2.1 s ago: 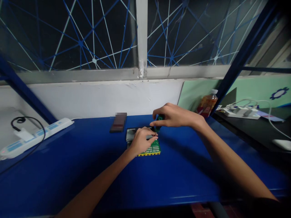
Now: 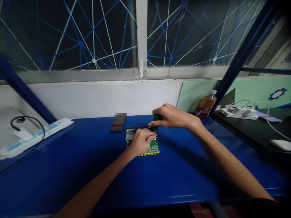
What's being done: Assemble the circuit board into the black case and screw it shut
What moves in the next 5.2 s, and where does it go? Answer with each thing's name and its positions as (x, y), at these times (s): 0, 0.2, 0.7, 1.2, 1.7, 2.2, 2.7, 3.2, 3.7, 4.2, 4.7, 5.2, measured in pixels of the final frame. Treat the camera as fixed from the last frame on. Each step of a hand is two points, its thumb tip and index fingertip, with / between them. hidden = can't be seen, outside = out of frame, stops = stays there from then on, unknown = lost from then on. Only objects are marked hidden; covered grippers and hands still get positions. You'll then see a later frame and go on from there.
green and black screwdriver: (157, 122) (156, 122) (165, 118) (162, 120) (162, 117) (162, 115) (162, 113) (137, 117) (136, 118) (138, 116) (139, 115) (136, 119)
left hand: (156, 135)/(158, 138) (155, 136)/(158, 137) (156, 137)/(159, 136) (156, 139)/(160, 139) (158, 141)/(158, 138) (155, 136)/(157, 137) (155, 133)/(157, 134) (139, 138)/(141, 138) (135, 137)/(138, 138) (136, 138)/(138, 138) stops
right hand: (151, 124)/(159, 123) (152, 129)/(154, 122) (165, 121)/(165, 118) (162, 124)/(161, 122) (161, 120)/(161, 115) (161, 118)/(161, 112) (160, 115)/(158, 108) (134, 122)/(133, 114) (133, 123)/(134, 116) (136, 120)/(136, 113) (136, 119)/(137, 113) (133, 124)/(134, 117)

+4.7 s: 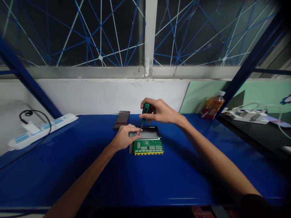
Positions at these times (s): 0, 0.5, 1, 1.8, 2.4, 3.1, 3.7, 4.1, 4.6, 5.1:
green and black screwdriver: (145, 113) (142, 117) (140, 120) stops
right hand: (142, 117)/(143, 111) (139, 122)/(140, 116) (138, 125)/(138, 119) (142, 126)/(136, 118) (137, 125)/(137, 119) (144, 123)/(136, 117) (144, 126)/(135, 117) (141, 125)/(134, 119) (145, 124)/(135, 117) (139, 125)/(137, 118)

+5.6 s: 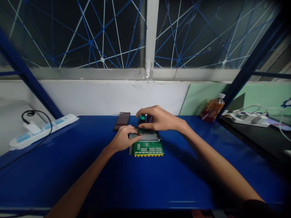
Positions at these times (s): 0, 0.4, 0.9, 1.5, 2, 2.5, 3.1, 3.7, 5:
green and black screwdriver: (141, 122) (141, 122) (141, 122) (141, 123) (142, 123) (142, 123) (141, 124) (140, 125) (173, 117)
right hand: (143, 126)/(137, 120) (141, 127)/(137, 119) (139, 126)/(135, 119) (144, 127)/(134, 122) (139, 129)/(136, 122) (140, 128)/(135, 120) (142, 129)/(135, 123) (143, 132)/(136, 126) (170, 120)/(172, 116)

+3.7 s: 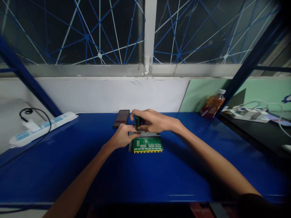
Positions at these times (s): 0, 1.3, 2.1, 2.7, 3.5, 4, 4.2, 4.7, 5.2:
green and black screwdriver: (138, 122) (172, 113) (172, 128) (165, 123) stops
green circuit board on black base plate: (147, 144) (147, 144) (149, 144) (151, 147) (151, 152) (148, 138) (144, 133) (143, 134) (142, 135)
left hand: (139, 135)/(141, 136) (139, 137)/(142, 136) (141, 135)/(142, 137) (143, 136)/(145, 139) (135, 145)/(134, 146) (134, 138)/(133, 134) (132, 136)/(131, 131) (130, 139)/(132, 134) (130, 141)/(133, 134)
right hand: (142, 128)/(135, 123) (169, 116)/(171, 113) (173, 132)/(172, 125) (163, 139)/(162, 142) (164, 143)/(161, 143) (163, 138)/(160, 134) (160, 134)/(156, 130) (159, 138)/(154, 133) (157, 142)/(154, 137)

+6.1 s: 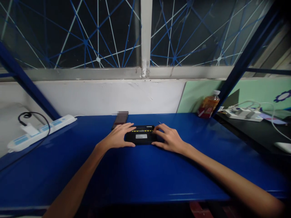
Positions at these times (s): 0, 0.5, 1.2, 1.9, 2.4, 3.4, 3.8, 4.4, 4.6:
green circuit board on black base plate: (141, 137) (144, 141) (145, 143) (144, 141) stops
black case cover: (142, 128) (144, 130) (144, 133) stops
left hand: (135, 146)/(137, 128) (134, 152)/(137, 136) (132, 153)/(135, 139) (132, 150)/(134, 135) stops
right hand: (153, 143)/(153, 134) (158, 151)/(155, 133) (160, 152)/(157, 136) (159, 149)/(156, 134) stops

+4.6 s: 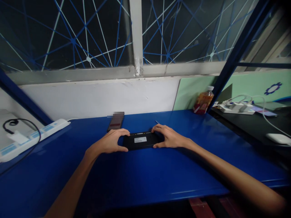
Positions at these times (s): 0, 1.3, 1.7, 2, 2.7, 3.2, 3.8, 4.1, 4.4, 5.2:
green and black screwdriver: (158, 122) (158, 122) (158, 122) (158, 122) (158, 122) (162, 123) (166, 123) (170, 121) (171, 127) (170, 127)
black case cover: (140, 133) (140, 134) (140, 135) (140, 135) (140, 135) (140, 135) (147, 136) (149, 137) (148, 137) (146, 136)
left hand: (129, 151)/(131, 136) (133, 150)/(135, 136) (131, 150)/(135, 137) (136, 151)/(138, 137) (136, 150)/(138, 136) (136, 150)/(136, 137) (149, 154)/(148, 133) (153, 153)/(152, 136) (149, 153)/(151, 137) (150, 141)/(151, 134)
right hand: (155, 148)/(152, 134) (152, 150)/(151, 134) (152, 151)/(150, 135) (146, 152)/(145, 135) (147, 152)/(144, 136) (150, 140)/(149, 127) (165, 124)/(167, 125) (168, 122)/(168, 123) (167, 126)/(174, 129) (165, 126)/(172, 130)

